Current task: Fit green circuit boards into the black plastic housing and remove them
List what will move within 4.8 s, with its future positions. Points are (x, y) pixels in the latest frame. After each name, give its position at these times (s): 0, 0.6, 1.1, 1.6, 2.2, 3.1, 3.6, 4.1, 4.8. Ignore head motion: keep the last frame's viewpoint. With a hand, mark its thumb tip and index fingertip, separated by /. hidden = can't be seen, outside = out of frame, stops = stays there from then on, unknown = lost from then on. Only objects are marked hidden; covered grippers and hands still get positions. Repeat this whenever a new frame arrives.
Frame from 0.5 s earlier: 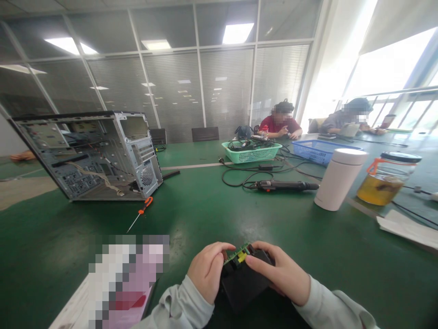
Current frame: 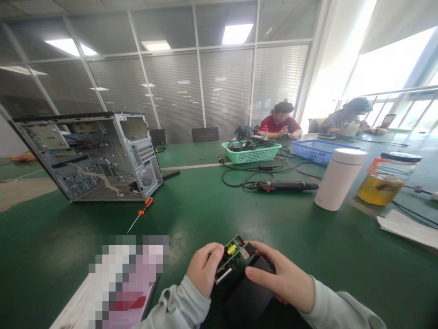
green circuit board with display: (232, 259) (201, 229) (204, 231) (205, 231) (205, 231) (206, 231) (214, 234) (223, 237) (241, 267)
black plastic housing: (249, 294) (261, 242) (258, 233) (249, 249) (248, 247) hidden hidden hidden hidden
left hand: (221, 243)/(228, 257) (197, 229)/(212, 228) (198, 229)/(215, 230) stops
right hand: (244, 268)/(239, 251) (262, 233)/(245, 253) (264, 233)/(247, 253) (256, 263)/(262, 245) (251, 249)/(252, 247) unknown

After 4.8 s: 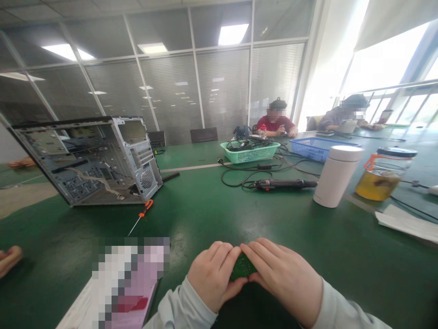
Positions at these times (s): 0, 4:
left hand: (248, 278)/(242, 251) (234, 276)/(229, 236)
right hand: (244, 262)/(241, 248) (317, 274)/(307, 249)

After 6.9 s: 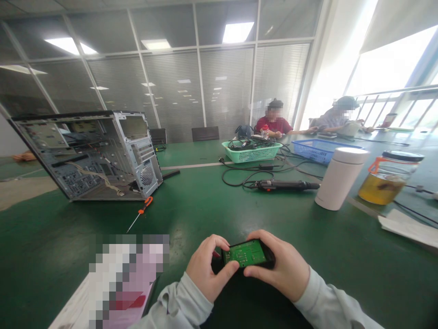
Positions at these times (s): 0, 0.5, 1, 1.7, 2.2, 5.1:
green circuit board with display: (245, 254) (246, 253) (238, 261) (226, 247) (206, 230) (226, 243)
black plastic housing: (247, 258) (248, 261) (247, 286) (250, 291) (257, 246) hidden
left hand: (234, 261)/(229, 254) (234, 253)/(229, 258) (226, 242)/(223, 255) (215, 234)/(222, 246) (200, 228)/(217, 231) (212, 236)/(223, 242)
right hand: (240, 268)/(248, 244) (245, 257)/(249, 247) (246, 258)/(243, 255) (245, 262)/(242, 250) (260, 232)/(247, 253) unknown

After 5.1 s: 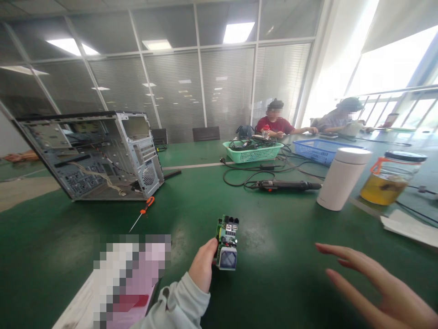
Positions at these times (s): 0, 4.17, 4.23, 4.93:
green circuit board with display: hidden (332, 269) (293, 263) hidden
black plastic housing: hidden (332, 272) (295, 266) (242, 259)
left hand: (215, 236)/(225, 241) (214, 244)/(220, 238) (214, 243)/(219, 236) (228, 246)/(229, 253)

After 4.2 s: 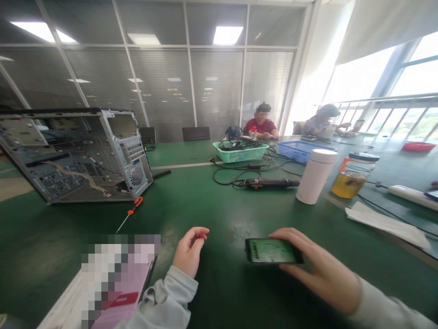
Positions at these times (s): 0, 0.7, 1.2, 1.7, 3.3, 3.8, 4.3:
green circuit board with display: (272, 250) hidden hidden (232, 237) (207, 225) (205, 223) (216, 228)
black plastic housing: (274, 253) (229, 251) (229, 246) (234, 239) (296, 240) hidden hidden
left hand: (203, 238)/(208, 231) (216, 240)/(217, 247) (216, 243)/(219, 233) (219, 244)/(217, 236) (197, 226)/(207, 228) (195, 227)/(207, 229) (213, 234)/(208, 222)
right hand: (286, 260)/(275, 238) (234, 233)/(238, 248) (231, 238)/(232, 237) (235, 245)/(237, 228) (299, 246)/(295, 237) unknown

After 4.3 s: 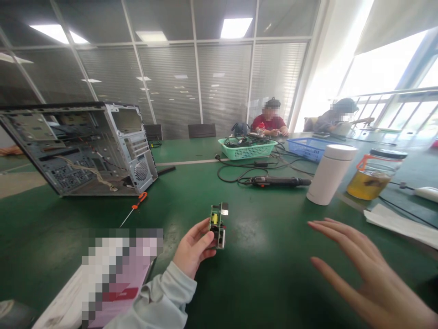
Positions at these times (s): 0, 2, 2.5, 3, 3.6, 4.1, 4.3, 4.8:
green circuit board with display: hidden hidden (306, 254) (263, 246) (220, 239) (228, 243) (231, 236) (231, 240)
black plastic housing: hidden hidden (308, 260) (224, 234) (229, 240) (231, 243) (234, 238) (234, 247)
left hand: (215, 233)/(210, 220) (209, 239)/(213, 236) (211, 240)/(214, 237) (200, 225)/(210, 222) (204, 226)/(213, 239) (219, 244)/(218, 232) (222, 244)/(217, 233) (226, 249)/(215, 245)

